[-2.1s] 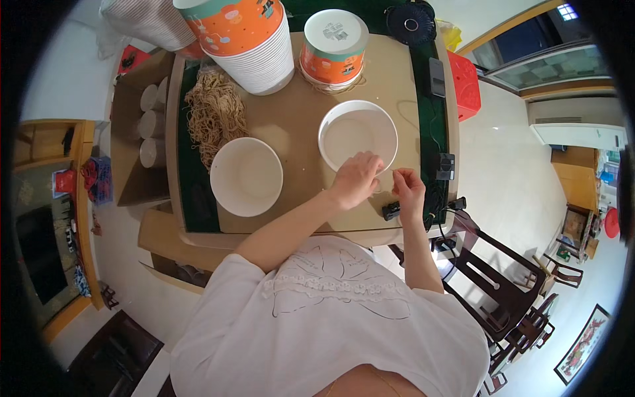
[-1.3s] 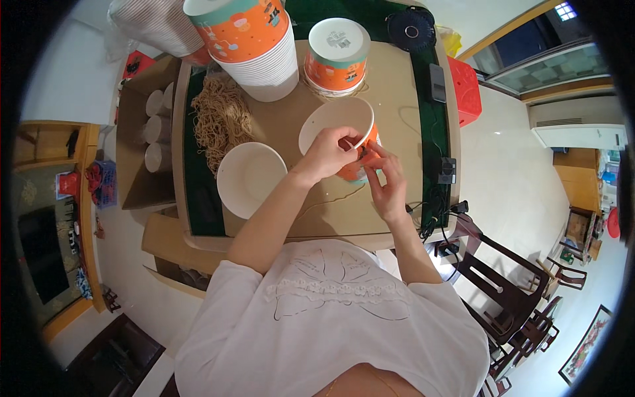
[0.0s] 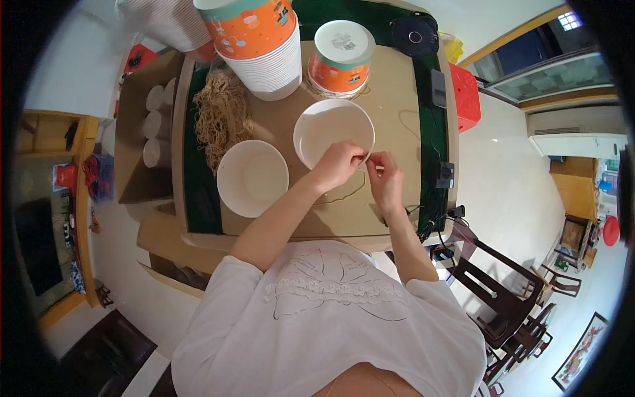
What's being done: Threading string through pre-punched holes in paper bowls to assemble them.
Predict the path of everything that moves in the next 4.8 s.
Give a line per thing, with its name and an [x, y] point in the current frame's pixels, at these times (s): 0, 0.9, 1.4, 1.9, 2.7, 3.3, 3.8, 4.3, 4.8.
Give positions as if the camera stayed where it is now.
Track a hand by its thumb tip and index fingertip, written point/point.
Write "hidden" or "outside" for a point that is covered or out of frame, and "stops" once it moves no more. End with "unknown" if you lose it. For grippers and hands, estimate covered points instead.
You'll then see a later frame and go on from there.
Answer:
orange paper bowl with white interior: [333, 135] [330, 156] [335, 150] [334, 149] [333, 148] stops
piece of tan string: [351, 193] [357, 158] [358, 157] [358, 156] [354, 155] stops
left hand: [363, 160]/[365, 159] [358, 160]/[360, 160] [357, 157]/[356, 154] [355, 155]/[352, 155] [355, 156]/[355, 158] [351, 157]/[354, 163] [353, 154]/[355, 157] stops
right hand: [370, 160]/[370, 158] [361, 151]/[360, 148] [363, 153]/[363, 149] [362, 158]/[364, 156] [363, 159]/[362, 153] [362, 161]/[361, 156] stops

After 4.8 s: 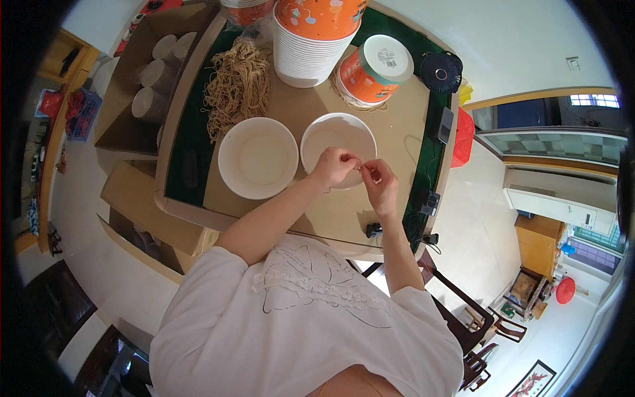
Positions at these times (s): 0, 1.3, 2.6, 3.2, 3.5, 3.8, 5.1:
orange paper bowl with white interior: [338, 149] [345, 145] [341, 159] [339, 169] stops
piece of tan string: [359, 167] [359, 169] [363, 170] [360, 171] [359, 171] [365, 169] [377, 194]
left hand: [355, 163]/[356, 163] [354, 164]/[351, 162] [359, 170]/[358, 167] [357, 167]/[354, 163] [355, 162]/[352, 159] [362, 164]/[358, 160] [382, 224]/[377, 224]
right hand: [364, 169]/[366, 168] [365, 172]/[367, 168] [366, 179]/[366, 175] [365, 180]/[367, 177] [366, 180]/[367, 177] [367, 178]/[370, 171] [379, 189]/[378, 185]

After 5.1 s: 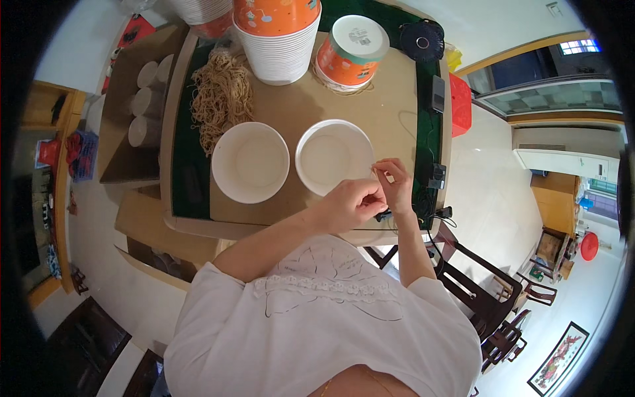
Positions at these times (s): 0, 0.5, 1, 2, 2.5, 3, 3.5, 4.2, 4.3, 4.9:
orange paper bowl with white interior: [334, 158] [334, 159] [352, 140] [349, 144] [354, 149] [354, 148] [341, 134] [343, 138] [341, 142] [334, 153]
piece of tan string: [375, 176] [372, 170] [349, 159] [340, 178] [332, 172] [334, 155] [351, 178] [363, 170] [366, 174] [346, 197]
left hand: [383, 206]/[378, 207] [384, 201]/[381, 200] [337, 200]/[336, 205] [332, 211]/[333, 211] [327, 212]/[327, 217] [361, 191]/[369, 178] [354, 163]/[359, 160] [362, 172]/[365, 168] [361, 171]/[363, 169] [359, 178]/[358, 176]
right hand: [379, 170]/[377, 166] [370, 170]/[374, 160] [361, 107]/[357, 97] [340, 199]/[330, 203] [369, 184]/[366, 185] [371, 189]/[367, 190] [366, 165]/[365, 164] [368, 171]/[367, 167] [369, 175]/[367, 172] [369, 180]/[367, 180]

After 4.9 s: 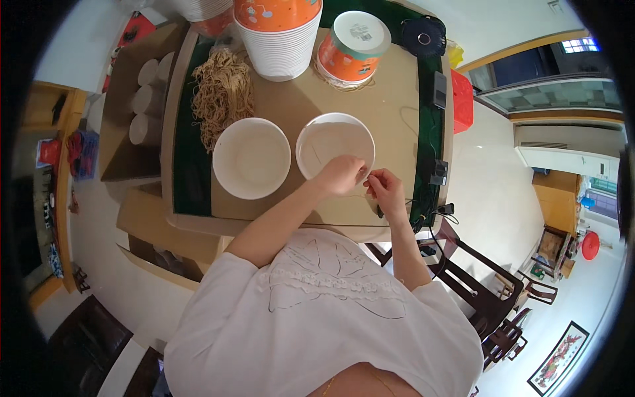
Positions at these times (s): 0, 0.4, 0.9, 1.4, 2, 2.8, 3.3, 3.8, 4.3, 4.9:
piece of tan string: [347, 194] [348, 194] [358, 166] [362, 168] [360, 168] [361, 169] [359, 169] [358, 167] [358, 166] [359, 162]
left hand: [360, 174]/[359, 172] [357, 165]/[356, 164] [359, 160]/[355, 156] [367, 176]/[358, 174] [359, 165]/[362, 170] [359, 164]/[362, 165] [355, 163]/[356, 163] stops
right hand: [370, 177]/[368, 177] [368, 180]/[364, 175] [365, 167]/[365, 163] [368, 163]/[368, 161] [369, 172]/[369, 167] [368, 169]/[369, 167] [364, 170]/[368, 165] [365, 169]/[367, 165] stops

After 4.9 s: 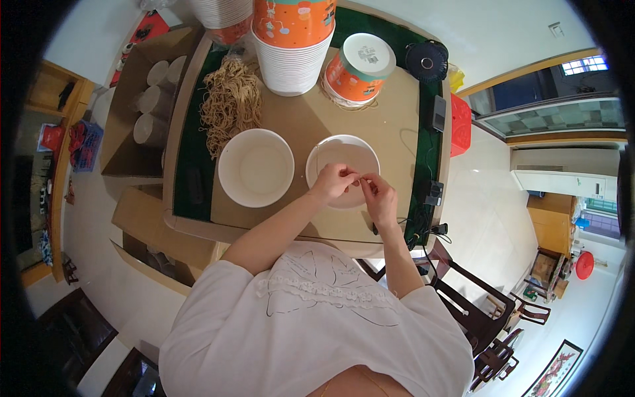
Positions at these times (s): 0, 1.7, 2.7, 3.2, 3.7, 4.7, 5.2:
orange paper bowl with white interior: [342, 170] [343, 169] [339, 167] [339, 167] [339, 167] [330, 187] [346, 171]
piece of tan string: [358, 179] [353, 177] [356, 177] [355, 179] [355, 180] [367, 186] [326, 174]
left hand: [355, 175]/[356, 179] [352, 170]/[351, 179] [354, 175]/[356, 176] [352, 175]/[351, 173] [351, 174]/[350, 173] [372, 177]/[370, 180] [385, 186]/[386, 187]
right hand: [364, 182]/[365, 180] [364, 183]/[366, 178] [363, 183]/[364, 182] [362, 186]/[364, 182] [361, 186]/[364, 182] [371, 190]/[374, 188] [379, 183]/[381, 174]

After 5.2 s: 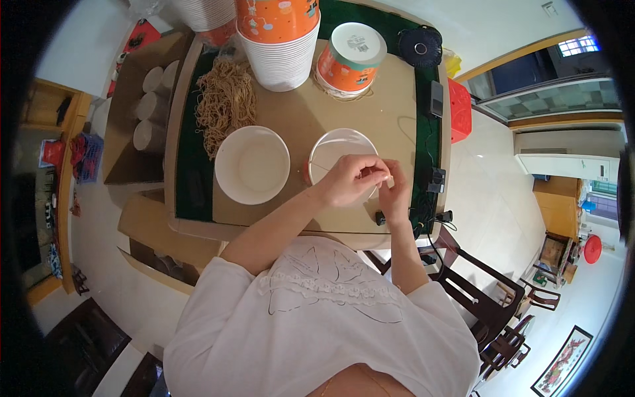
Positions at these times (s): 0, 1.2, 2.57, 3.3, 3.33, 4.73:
orange paper bowl with white interior: [343, 163] [377, 149] [351, 53] stops
orange paper bowl with white interior: [252, 165] [252, 165] [252, 165] [311, 144] stops
piece of tan string: [323, 168] hidden [338, 94] stops
left hand: [382, 176]/[384, 177] [336, 140]/[335, 118] [282, 334]/[314, 339] [243, 139]/[241, 140] [236, 135]/[234, 136] [269, 238]/[268, 238]
right hand: [377, 173]/[379, 164] [420, 151]/[408, 141] [369, 74]/[352, 53] [351, 133]/[351, 121] [353, 133]/[353, 120] [320, 159]/[308, 172]

